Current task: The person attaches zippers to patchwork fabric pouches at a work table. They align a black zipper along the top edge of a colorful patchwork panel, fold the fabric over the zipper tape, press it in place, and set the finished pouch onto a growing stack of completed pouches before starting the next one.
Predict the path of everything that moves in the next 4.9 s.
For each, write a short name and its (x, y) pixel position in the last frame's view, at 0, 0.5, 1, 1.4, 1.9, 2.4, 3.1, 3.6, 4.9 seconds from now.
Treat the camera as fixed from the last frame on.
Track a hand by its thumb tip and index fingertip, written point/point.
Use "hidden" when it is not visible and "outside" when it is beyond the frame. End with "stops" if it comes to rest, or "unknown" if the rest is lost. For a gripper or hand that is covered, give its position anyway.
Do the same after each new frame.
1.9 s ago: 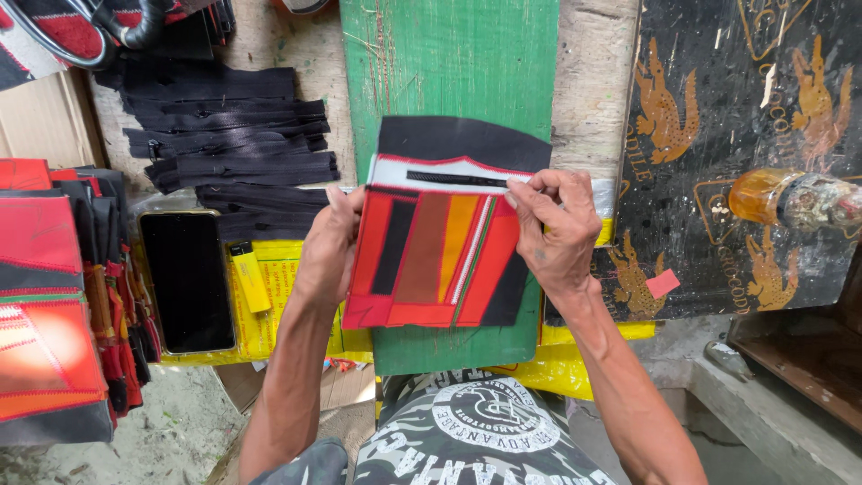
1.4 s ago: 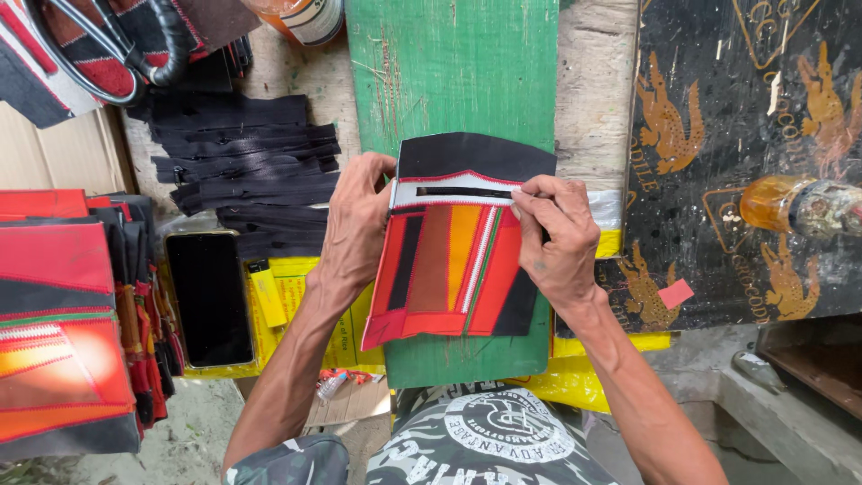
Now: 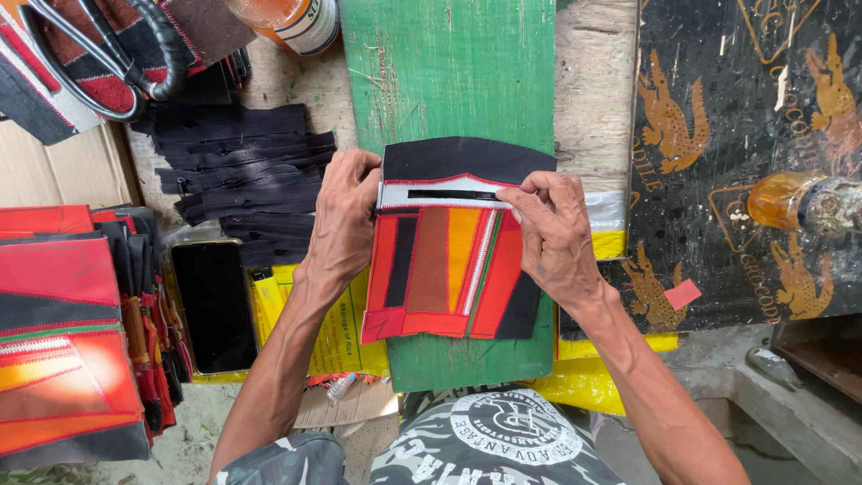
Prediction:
left hand: (403, 206)/(396, 174) (402, 207)/(396, 174) (376, 195)/(384, 173) (380, 193)/(386, 171) (380, 190)/(380, 165) (376, 183)/(372, 154) stops
right hand: (526, 212)/(501, 192) (524, 209)/(503, 183) (518, 215)/(490, 188) (487, 207)/(492, 190) (486, 206)/(478, 181) (483, 208)/(471, 185) (465, 204)/(464, 183) (466, 206)/(445, 188) (440, 201)/(420, 182)

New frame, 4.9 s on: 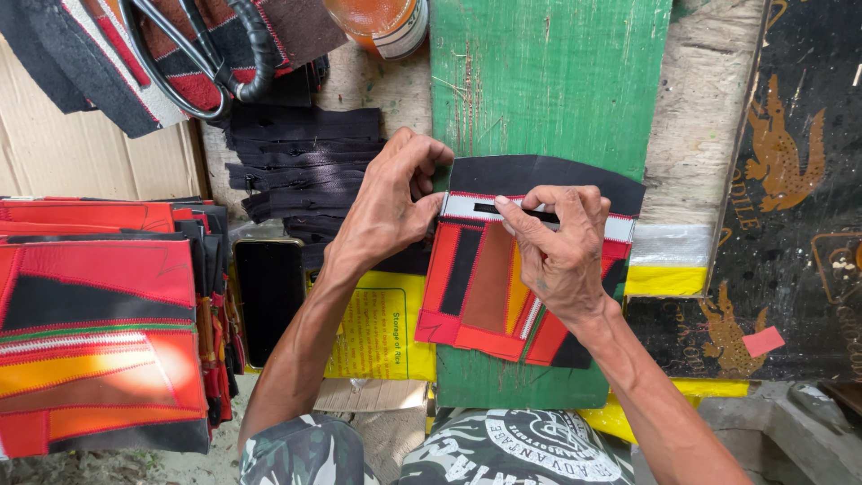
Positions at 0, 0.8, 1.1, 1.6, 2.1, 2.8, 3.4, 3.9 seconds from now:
left hand: (444, 201)/(446, 162) (451, 200)/(444, 162) (447, 199)/(445, 161) (444, 196)/(445, 159) (440, 193)/(445, 158) (441, 177)/(446, 161) (460, 206)/(471, 177) (488, 211)/(493, 200)
right hand: (513, 222)/(497, 202) (511, 224)/(495, 203) (489, 219)/(492, 199) (485, 220)/(482, 200) (483, 221)/(476, 199) (473, 214)/(471, 197) (474, 210)/(471, 193) (518, 220)/(512, 209)

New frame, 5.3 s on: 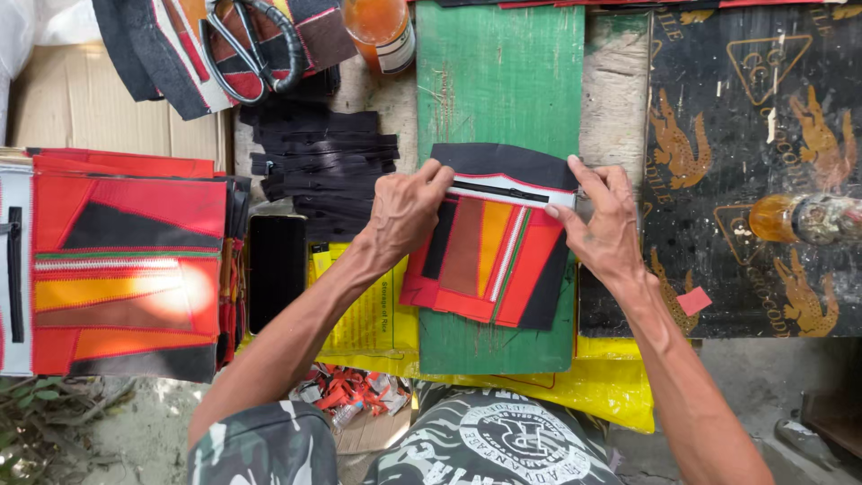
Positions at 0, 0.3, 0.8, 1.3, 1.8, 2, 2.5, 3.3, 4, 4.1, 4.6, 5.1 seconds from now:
patchwork panel with white zipper band: (490, 236) (493, 240) (503, 256) (496, 141) stops
left hand: (436, 195)/(449, 174) (442, 181)/(442, 131) (432, 195)/(443, 172) (396, 232)/(414, 212) (506, 215)/(509, 193) (511, 195)/(509, 171) (511, 178)/(499, 167) (435, 178)/(426, 168) (414, 187)/(426, 165) (444, 205)/(457, 187) (518, 261)/(511, 232) (503, 265)/(475, 239)
right hand: (550, 206)/(572, 154) (561, 195)/(576, 163) (567, 223)/(580, 180) (568, 253)/(564, 236) (528, 194)/(529, 181) (524, 185)/(529, 170) (519, 175)/(537, 165) (554, 176)/(560, 170) (565, 181)/(566, 174) (567, 199)/(561, 197) (527, 241)/(523, 229) (544, 240)/(535, 232)

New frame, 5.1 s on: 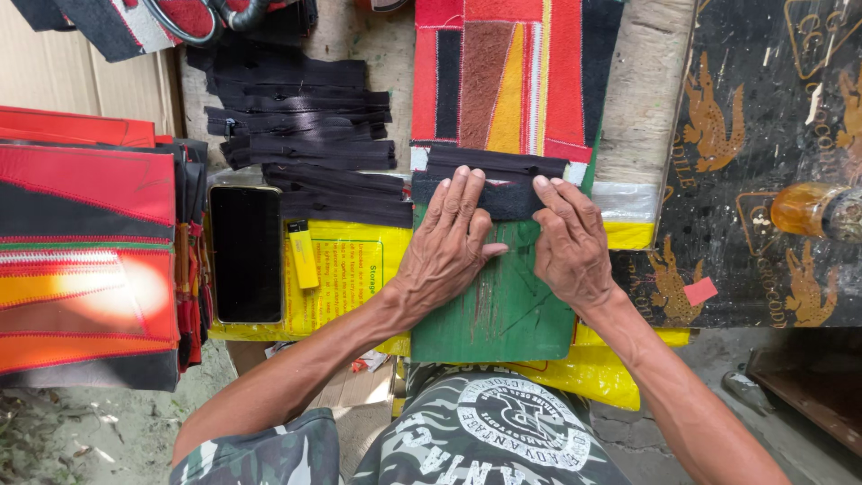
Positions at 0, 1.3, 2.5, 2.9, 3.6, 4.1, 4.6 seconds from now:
left hand: (504, 247)/(475, 218) (465, 237)/(429, 211) (439, 195)/(429, 170) (535, 145)/(521, 130) (423, 142)/(416, 125) (438, 153)/(422, 132) (444, 152)/(432, 124)
right hand: (550, 222)/(542, 214) (560, 224)/(552, 205) (579, 170)/(586, 150) (535, 145)/(573, 127) (557, 152)/(572, 145) (548, 172)/(571, 138) (544, 172)/(570, 140)

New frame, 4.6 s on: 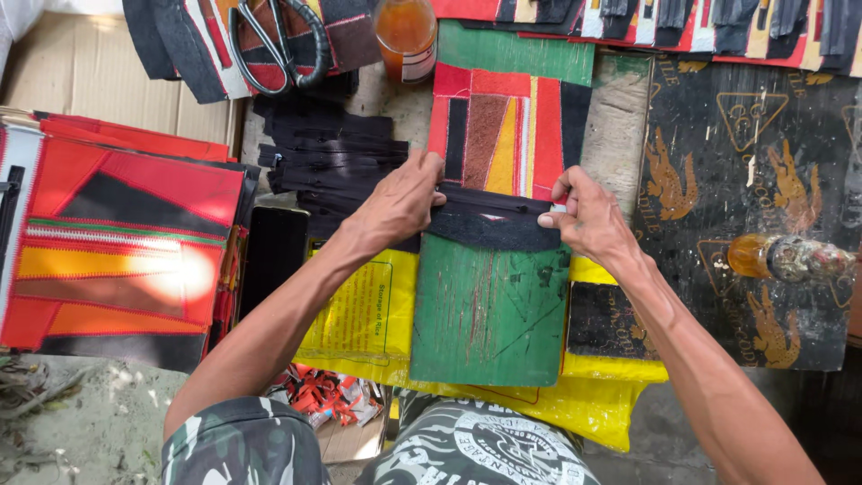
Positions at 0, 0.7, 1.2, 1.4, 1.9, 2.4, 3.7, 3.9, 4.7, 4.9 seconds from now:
patchwork panel with white zipper band: (504, 156) (511, 148) (64, 128) (72, 205) (99, 218) (129, 239) stops
black zipper: hidden outside outside outside outside outside (523, 95) (519, 163) (514, 193) (502, 195)
left hand: (450, 195)/(441, 171) (474, 137)/(444, 80) outside (61, 302)/(80, 284) (107, 324)/(123, 299) (550, 88)/(548, 78) (546, 73)/(550, 37) (511, 159)/(522, 140) (498, 193)/(502, 174) (485, 199)/(491, 176)
right hand: (533, 215)/(553, 190) (530, 194)/(566, 164) (574, 169)/(590, 160) (576, 173)/(588, 165) (582, 175)/(589, 173) (595, 149)/(600, 142) (576, 92)/(591, 64) (568, 140)/(557, 122) (539, 185)/(552, 157) (533, 191)/(525, 179)

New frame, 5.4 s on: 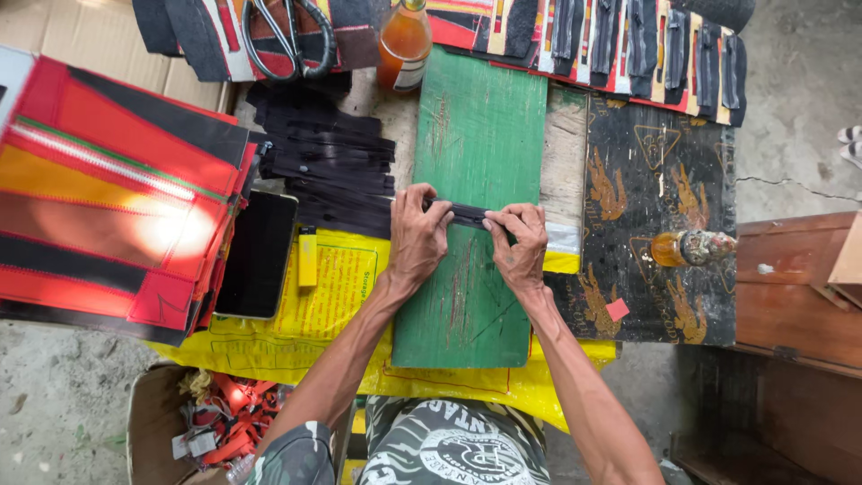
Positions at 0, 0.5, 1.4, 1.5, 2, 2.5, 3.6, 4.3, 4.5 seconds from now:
patchwork panel with tan slotted band: (474, 23) (474, 23) (474, 23) outside outside hidden (452, 342) (457, 347) (456, 330)
left hand: (457, 209)/(456, 197) (455, 211)/(450, 197) (560, 29)/(554, 8) (555, 27)/(549, 4) (548, 7)/outside unknown
right hand: (477, 204)/(482, 195) (478, 206)/(484, 196) (520, 190)/(526, 180) (520, 192)/(528, 182) (519, 199)/(526, 188) (545, 197)/(543, 186) (490, 228)/(494, 216) (541, 226)/(538, 209) (533, 273)/(530, 246)

